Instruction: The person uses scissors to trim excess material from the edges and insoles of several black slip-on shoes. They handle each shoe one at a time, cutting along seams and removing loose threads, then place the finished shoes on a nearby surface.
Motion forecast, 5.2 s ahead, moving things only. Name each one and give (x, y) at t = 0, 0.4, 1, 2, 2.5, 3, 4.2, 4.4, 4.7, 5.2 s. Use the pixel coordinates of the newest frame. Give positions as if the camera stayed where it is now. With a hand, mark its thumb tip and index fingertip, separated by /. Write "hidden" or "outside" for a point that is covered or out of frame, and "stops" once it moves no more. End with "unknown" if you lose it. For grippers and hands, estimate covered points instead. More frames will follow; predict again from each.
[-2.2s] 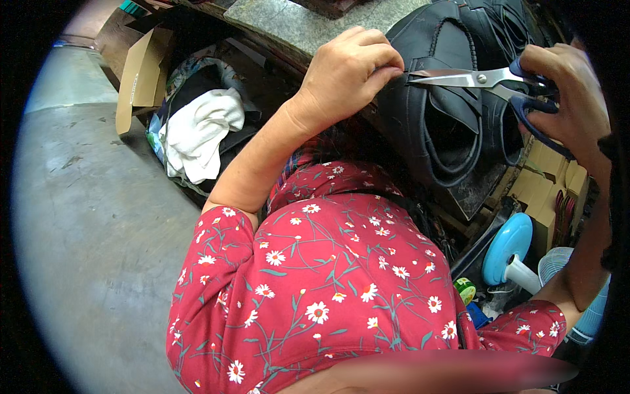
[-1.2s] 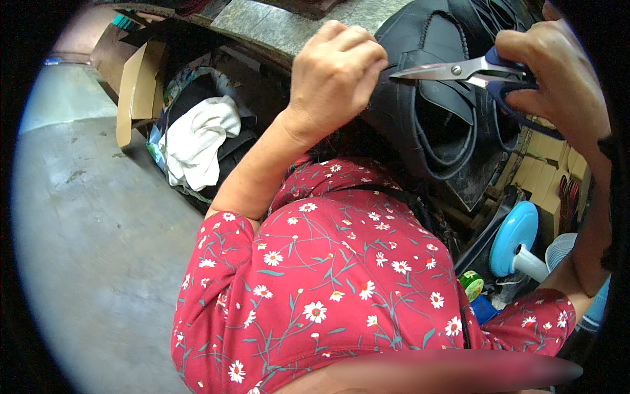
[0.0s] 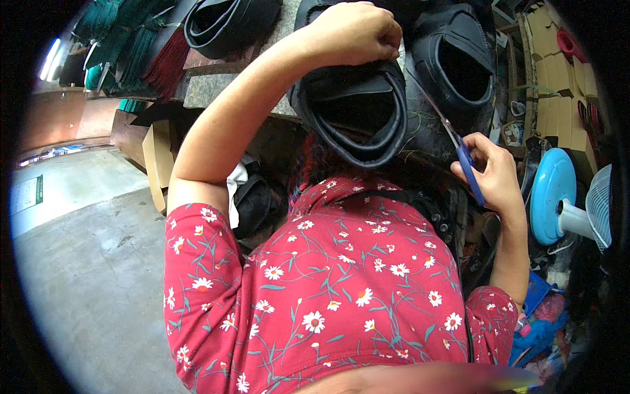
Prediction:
blue-handled scissors: (454, 136) (445, 124) (454, 125) (480, 105) (459, 77) (559, 83) (461, 80) (501, 87) (514, 108) (498, 97)
black loafer upper: (349, 84) (354, 81) (347, 84) (318, 81) (318, 81) (457, 53) (450, 56) stops
black loafer upper with red-edged white lining: hidden hidden hidden hidden hidden (354, 76) (356, 58) (349, 64) (333, 44) (326, 49)
left hand: (388, 50)/(384, 45) (393, 40)/(388, 36) (390, 52)/(381, 43) (303, 113)/(264, 73) (357, 128)/(315, 79) (317, 105)/(283, 75) (397, 162)/(407, 150) (377, 161)/(383, 152) (363, 156)/(359, 129) (361, 141)/(353, 123)
right hand: (450, 164)/(465, 151) (445, 144)/(460, 142) (453, 149)/(460, 146) (472, 133)/(473, 123) (442, 110)/(452, 95) (535, 119)/(534, 93) (442, 110)/(453, 100) (477, 110)/(488, 101) (489, 117)/(500, 111) (482, 114)/(500, 100)

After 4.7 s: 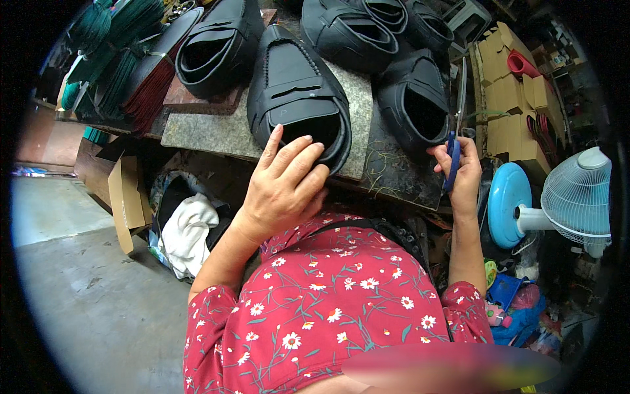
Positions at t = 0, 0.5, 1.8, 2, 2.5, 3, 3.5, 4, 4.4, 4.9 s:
blue-handled scissors: (456, 136) (441, 129) (405, 157) (380, 157) (377, 138) (379, 139) (350, 135) (376, 98) (374, 100) (376, 82)
black loafer upper with red-edged white lining: (297, 97) (291, 101) (213, 141) (222, 143) (209, 147) (209, 147) (209, 147) (229, 165) (241, 176) (268, 177)
black loafer upper with white lining: hidden hidden (281, 110) (289, 113) (293, 113) (304, 112) (299, 108) (284, 91) (307, 120) (325, 124)
left hand: (324, 195)/(319, 171) (321, 181)/(314, 166) (183, 149)/(199, 126) (193, 148)/(202, 131) (278, 121)/(280, 111) (301, 132)/(296, 131) (289, 109)/(286, 109) (229, 97)/(238, 71) (239, 103)/(255, 88) (300, 105)/(299, 93)
right hand: (433, 148)/(443, 141) (427, 147)/(443, 131) (404, 179)/(414, 157) (385, 180)/(400, 159) (386, 162)/(405, 140) (390, 162)/(405, 142) (371, 154)/(379, 135) (399, 121)/(410, 102) (402, 115)/(404, 94) (402, 89)/(398, 66)

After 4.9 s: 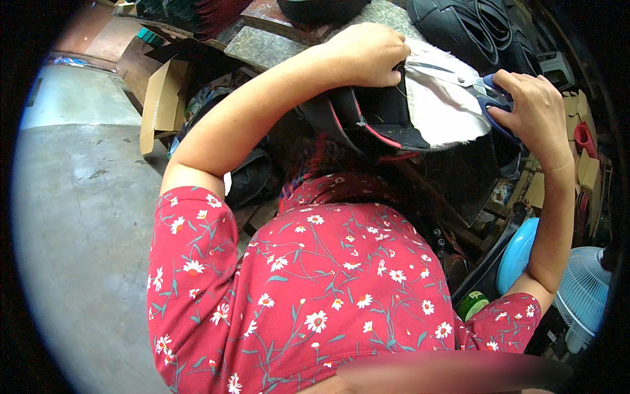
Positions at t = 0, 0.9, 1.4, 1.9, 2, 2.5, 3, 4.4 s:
blue-handled scissors: (474, 85) (468, 88) (467, 81) (470, 89) (471, 79) (469, 91) (493, 102) (566, 56)
black loafer upper with red-edged white lining: (335, 123) (342, 119) (342, 115) (338, 113) (338, 113) (339, 111) (302, 87) (374, 85)
black loafer upper with white lining: (408, 98) (410, 102) (413, 99) (411, 92) (410, 92) (410, 93) (405, 79) (483, 67)
left hand: (391, 69)/(394, 57) (396, 67)/(395, 54) (396, 55)/(396, 49) (389, 50)/(387, 43) (389, 54)/(392, 45) (394, 34)/(396, 30) (390, 131)/(404, 112) (475, 42)/outside
right hand: (495, 103)/(500, 81) (486, 102)/(493, 84) (487, 98)/(494, 81) (492, 105)/(493, 81) (492, 99)/(492, 74) (486, 107)/(495, 91) (504, 125)/(515, 117) (520, 54)/(530, 34)

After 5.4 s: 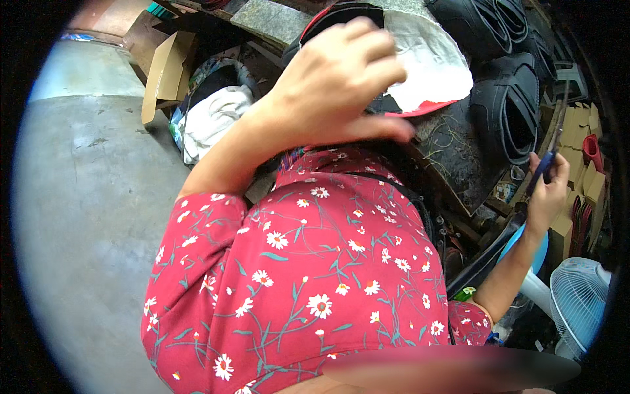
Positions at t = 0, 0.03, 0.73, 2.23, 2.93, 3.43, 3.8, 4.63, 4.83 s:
blue-handled scissors: (551, 150) (556, 149) (590, 138) (458, 132) (447, 131) (444, 128) (456, 123) (478, 112) (482, 117)
black loafer upper with red-edged white lining: (394, 59) (394, 59) (364, 33) (410, 94) (409, 97) (410, 97) (411, 89) (398, 124) (401, 124)
left hand: (408, 128)/(426, 98) (386, 124)/(400, 94) (316, 9)/outside (378, 97)/(379, 91) (376, 104)/(377, 95) (368, 110)/(366, 99) (391, 70)/(388, 60) (391, 79)/(405, 70) (392, 71)/(395, 68)
right hand: (533, 154)/(546, 153) (539, 156)/(551, 156) (569, 135)/(570, 125) (486, 158)/(492, 131) (481, 155)/(484, 129) (471, 147)/(476, 123) (486, 144)/(494, 122) (493, 134)/(508, 124) (502, 145)/(511, 126)

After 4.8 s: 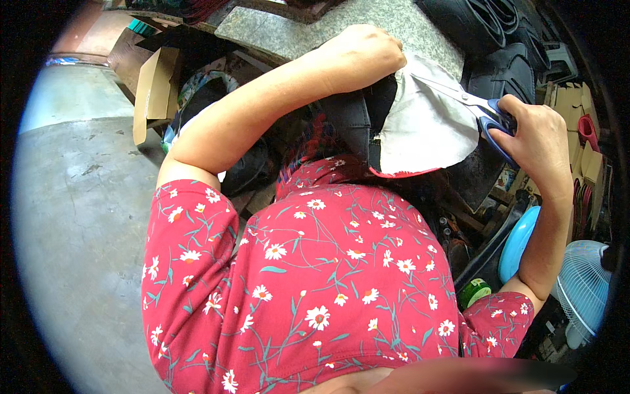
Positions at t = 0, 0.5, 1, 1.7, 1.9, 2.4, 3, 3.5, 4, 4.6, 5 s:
blue-handled scissors: (476, 102) (464, 100) (461, 101) (522, 109) (592, 112) (528, 132) (547, 152) (569, 162) (568, 162) (531, 149) (541, 140)
black loafer upper with red-edged white lining: (396, 118) (393, 118) (392, 116) (399, 64) (395, 71) (373, 98) (479, 108) (526, 131) (509, 112) (386, 25) (386, 25)
black loafer upper with white lining: (502, 74) (502, 74) (502, 74) (502, 74) (502, 74) (502, 74) (502, 74) (502, 74) (502, 74) (502, 74) (506, 123)
left hand: (381, 65)/(384, 62) (391, 61)/(392, 54) (390, 62)/(392, 54) (373, 118)/(381, 93) (304, 21)/(330, 20) (329, 64)/(334, 57) (455, 57)/(454, 55) (521, 131)/(498, 114) (472, 66)/(476, 68) (421, 143)/(444, 117) (451, 125)/(469, 113)
right hand: (500, 128)/(507, 107) (483, 125)/(494, 103) (477, 126)/(491, 108) (513, 102)/(516, 87) (575, 130)/(569, 107) (515, 150)/(514, 141) (537, 164)/(531, 157) (550, 163)/(547, 154) (542, 175)/(547, 158) (515, 153)/(529, 147) (526, 165)/(523, 159)

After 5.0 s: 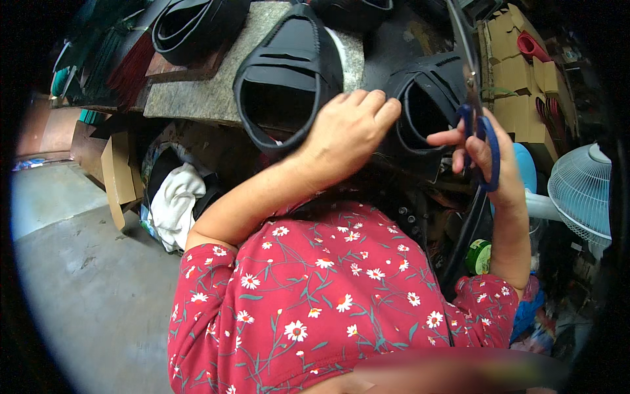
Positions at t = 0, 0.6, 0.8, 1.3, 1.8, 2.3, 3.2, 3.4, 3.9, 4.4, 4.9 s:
blue-handled scissors: (474, 100) (496, 83) (497, 76) (480, 67) (491, 64) (502, 66) (479, 78) (505, 81) (484, 129) (470, 154) (462, 177)
black loafer upper with white lining: (428, 100) (435, 100) (437, 102) (440, 106) (440, 107) (441, 111) (441, 114) (441, 114) (425, 94) (423, 103) (378, 95)
left hand: (376, 126)/(389, 106) (418, 65)/(416, 62) (419, 62)/(416, 61) (423, 56)/(417, 54) (417, 51)/(410, 49) (417, 60)/(427, 51) (416, 63)/(415, 60) (417, 47)/(409, 40) (388, 165)/(405, 147) (422, 125)/(430, 102) (427, 86)/(426, 81)
right hand: (464, 136)/(461, 128) (512, 111)/(522, 87) (514, 99)/(522, 72) (501, 83)/(511, 63) (513, 79)/(522, 60) (523, 80)/(530, 64) (507, 90)/(512, 75) (531, 106)/(537, 94) (478, 140)/(475, 140) (461, 176)/(471, 169) (454, 193)/(466, 186)

